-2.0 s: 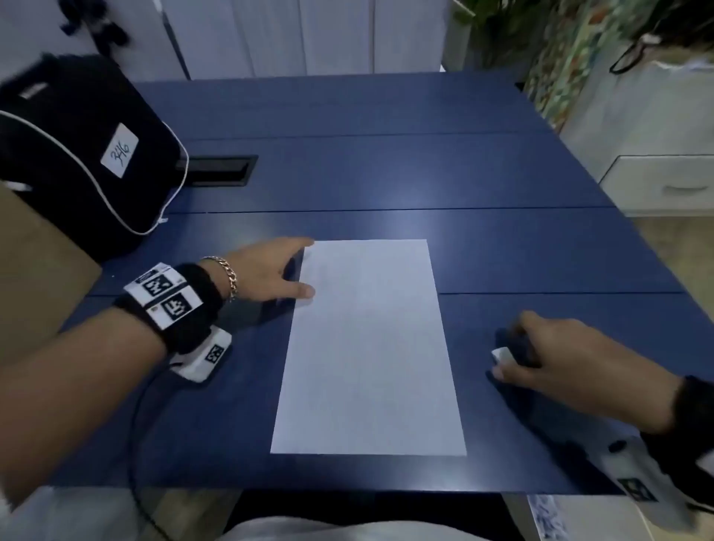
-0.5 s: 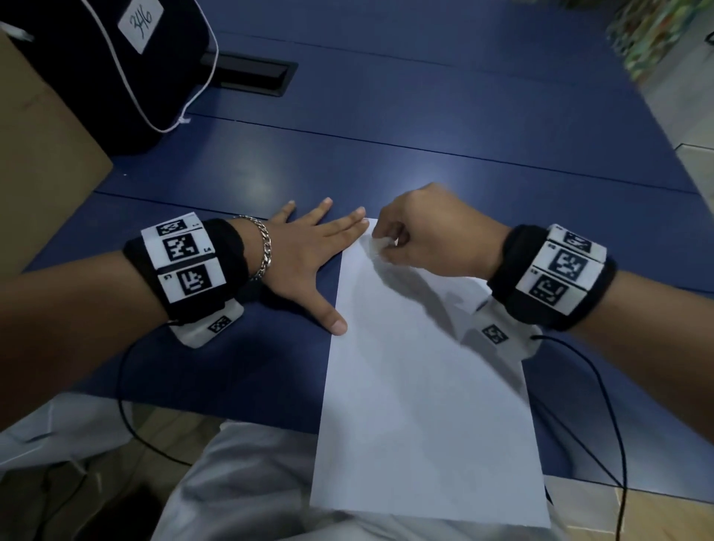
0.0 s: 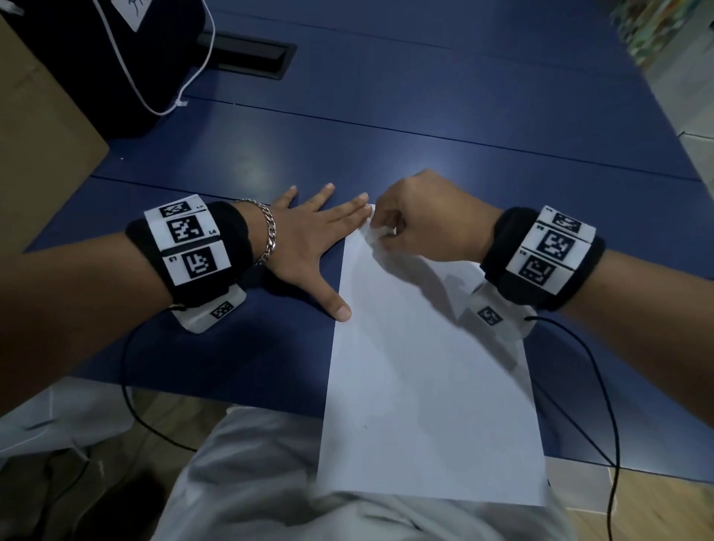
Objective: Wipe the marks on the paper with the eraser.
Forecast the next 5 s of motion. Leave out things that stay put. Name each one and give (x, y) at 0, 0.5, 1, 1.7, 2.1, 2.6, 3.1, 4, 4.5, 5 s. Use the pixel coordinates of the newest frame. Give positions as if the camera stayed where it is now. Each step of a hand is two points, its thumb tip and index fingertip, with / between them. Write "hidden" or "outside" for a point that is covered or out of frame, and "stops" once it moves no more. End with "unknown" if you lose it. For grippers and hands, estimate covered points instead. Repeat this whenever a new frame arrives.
white sheet of paper: (426, 346) (426, 345) (428, 344) (429, 344) (427, 338) (428, 342) (427, 345) (432, 334) stops
small white eraser: (379, 232) (367, 274) (381, 243) (426, 244) (377, 256) (367, 306) (359, 321) (376, 300) (372, 302) (373, 308)
left hand: (348, 317)/(367, 209) (346, 318)/(367, 208) (348, 317)/(366, 207) (350, 308)/(361, 222) (343, 346)/(363, 224) (342, 349)/(363, 226) (342, 350)/(362, 226) (337, 391)/(374, 254) stops
right hand: (387, 239)/(381, 233) (377, 276)/(371, 270) (387, 251)/(385, 248) (433, 250)/(430, 242) (384, 259)/(377, 254) (380, 309)/(378, 304) (376, 323)/(376, 319) (392, 305)/(385, 300) (387, 305)/(389, 306) (387, 314)/(388, 316)

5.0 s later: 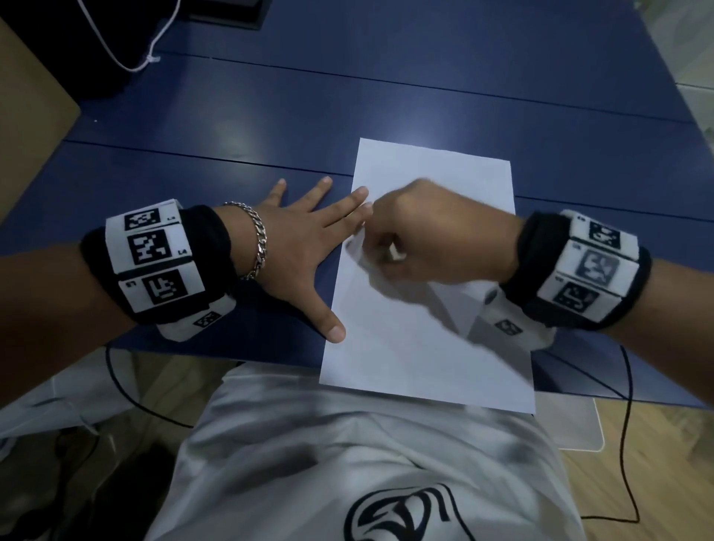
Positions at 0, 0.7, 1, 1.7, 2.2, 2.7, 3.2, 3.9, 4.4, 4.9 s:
white sheet of paper: (430, 286) (428, 274) (428, 292) (427, 269) (428, 292) (427, 297) (423, 303) (428, 285) (428, 286) (427, 300)
small white eraser: (371, 260) (443, 266) (386, 265) (435, 245) (390, 267) (391, 277) (397, 281) (394, 239) (395, 239) (400, 284)
left hand: (340, 339)/(367, 206) (348, 333)/(366, 197) (341, 328)/(359, 197) (343, 325)/(361, 195) (363, 326)/(382, 199) (364, 326)/(383, 200) (364, 326)/(383, 199) (355, 314)/(377, 191) stops
right hand: (386, 265)/(387, 266) (451, 275)/(443, 268) (397, 269)/(392, 264) (447, 253)/(433, 246) (401, 272)/(399, 270) (407, 279)/(402, 275) (411, 283)/(403, 276) (408, 238)/(400, 237) (402, 245)/(406, 241) (415, 288)/(410, 281)

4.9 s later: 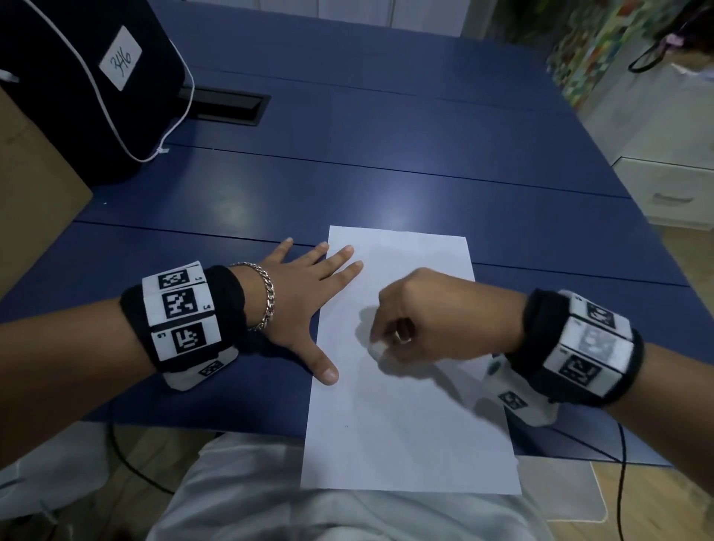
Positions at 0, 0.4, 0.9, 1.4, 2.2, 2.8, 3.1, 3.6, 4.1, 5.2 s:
white sheet of paper: (404, 364) (404, 352) (407, 353) (408, 352) (407, 352) (438, 332) (436, 334) (436, 331) (435, 332) (419, 359)
small white eraser: (377, 349) (453, 326) (374, 261) (369, 276) (380, 304) (476, 304) (413, 299) (410, 295) (414, 293) (460, 323)
left hand: (334, 379)/(356, 263) (357, 317)/(363, 225) (350, 335)/(359, 237) (350, 335)/(360, 238) (351, 334)/(358, 238) (360, 344)/(359, 283) (371, 346)/(400, 260) (368, 347)/(397, 257) (368, 348)/(397, 257) (347, 287)/(380, 222)
right hand: (390, 352)/(386, 346) (457, 333)/(452, 331) (384, 267)/(378, 263) (377, 281)/(369, 275) (391, 302)/(385, 300) (484, 309)/(471, 303) (419, 306)/(413, 301) (418, 296)/(411, 293) (417, 296)/(430, 302) (469, 329)/(461, 330)

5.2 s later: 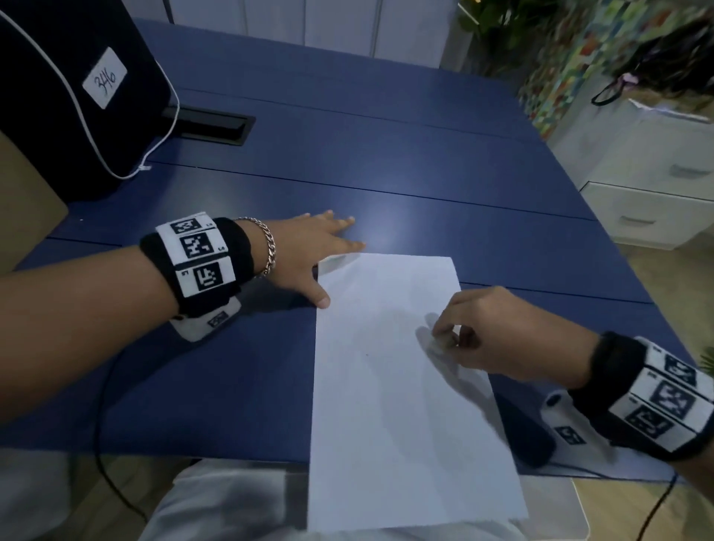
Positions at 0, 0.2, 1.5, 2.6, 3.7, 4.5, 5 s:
white sheet of paper: (402, 377) (395, 379) (403, 376) (427, 358) (417, 386) (423, 380) (421, 387)
small white eraser: (441, 341) (413, 326) (414, 325) hidden (379, 292) (415, 280) (377, 294)
left hand: (330, 306)/(363, 241) (354, 343)/(375, 266) (358, 358)/(364, 262) (351, 352)/(376, 264) (352, 345)/(373, 256) (364, 336)/(378, 262) (358, 346)/(385, 259)
right hand: (449, 347)/(441, 348) (426, 331)/(416, 327) (421, 326)/(418, 324) (385, 327)/(396, 326) (392, 295)/(400, 295) (420, 282)/(419, 284) (384, 291)/(386, 294)

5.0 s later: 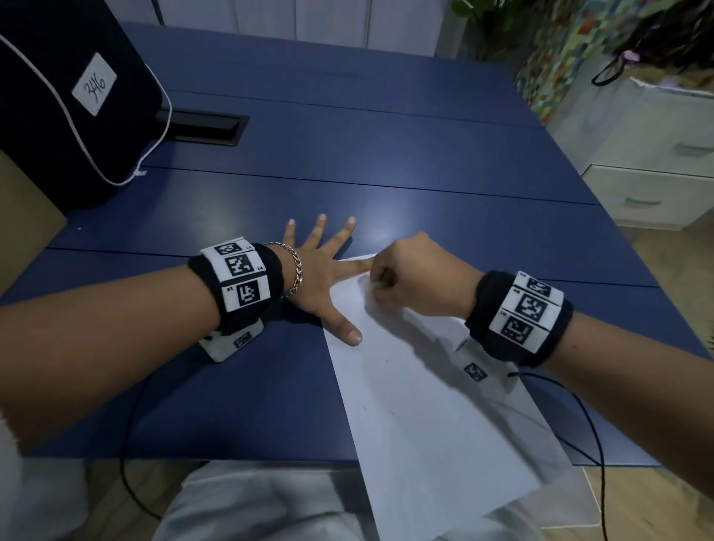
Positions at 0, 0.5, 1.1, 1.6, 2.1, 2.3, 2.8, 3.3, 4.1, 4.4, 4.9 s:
white sheet of paper: (424, 382) (423, 378) (428, 371) (431, 360) (454, 345) (456, 344) (455, 348) (457, 346) (377, 382) (376, 377) (377, 375)
small white eraser: (376, 290) (404, 268) (393, 288) (425, 304) (411, 295) (385, 286) hidden hidden (444, 359) (419, 279) (406, 283)
left hand: (360, 343)/(383, 254) (372, 343)/(386, 251) (377, 349)/(388, 251) (380, 346)/(377, 251) (347, 354)/(370, 260) (345, 357)/(371, 259) (344, 357)/(370, 258) (338, 358)/(371, 261) (366, 349)/(378, 260) (392, 341)/(392, 249) (391, 359)/(391, 258)
right hand: (383, 286)/(385, 290) (407, 270)/(410, 269) (405, 291)/(411, 293) (433, 305)/(437, 308) (424, 297)/(420, 300) (398, 292)/(399, 293) (392, 325)/(399, 326) (419, 296)/(420, 298) (455, 364)/(470, 362) (426, 282)/(416, 280) (412, 284)/(405, 282)

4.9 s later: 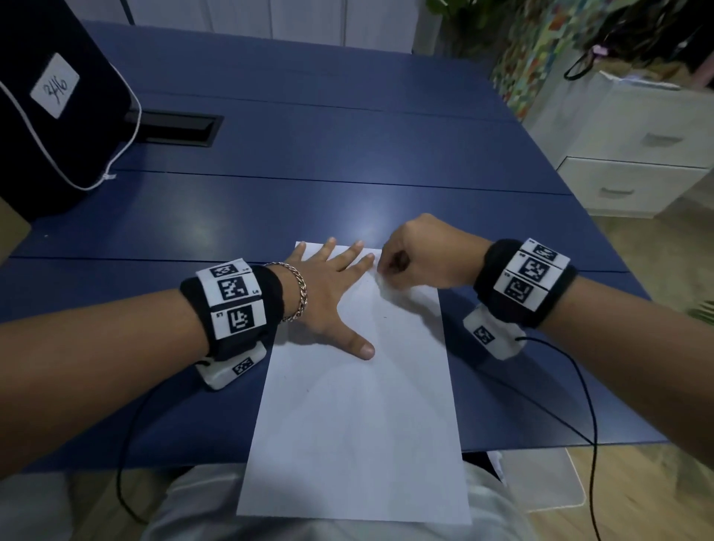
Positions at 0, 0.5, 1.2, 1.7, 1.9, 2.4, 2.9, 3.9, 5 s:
white sheet of paper: (359, 370) (361, 371) (359, 371) (359, 371) (359, 371) (359, 371) (359, 366) (385, 341) (369, 345)
small white eraser: (385, 278) (384, 282) (395, 288) (395, 294) (396, 294) (385, 284) (413, 277) (364, 284) (371, 284)
left hand: (372, 354)/(370, 254) (375, 353)/(371, 254) (375, 357)/(382, 257) (375, 356)/(380, 257) (374, 357)/(380, 257) (374, 357)/(376, 252) (376, 348)/(373, 251) (350, 339)/(356, 250) (325, 356)/(353, 256)
right hand: (391, 279)/(384, 277) (390, 284)/(386, 282) (402, 288)/(398, 288) (403, 295)/(399, 292) (404, 293)/(400, 291) (391, 287)/(389, 284) (417, 280)/(413, 274) (376, 284)/(375, 285) (381, 281)/(373, 281)

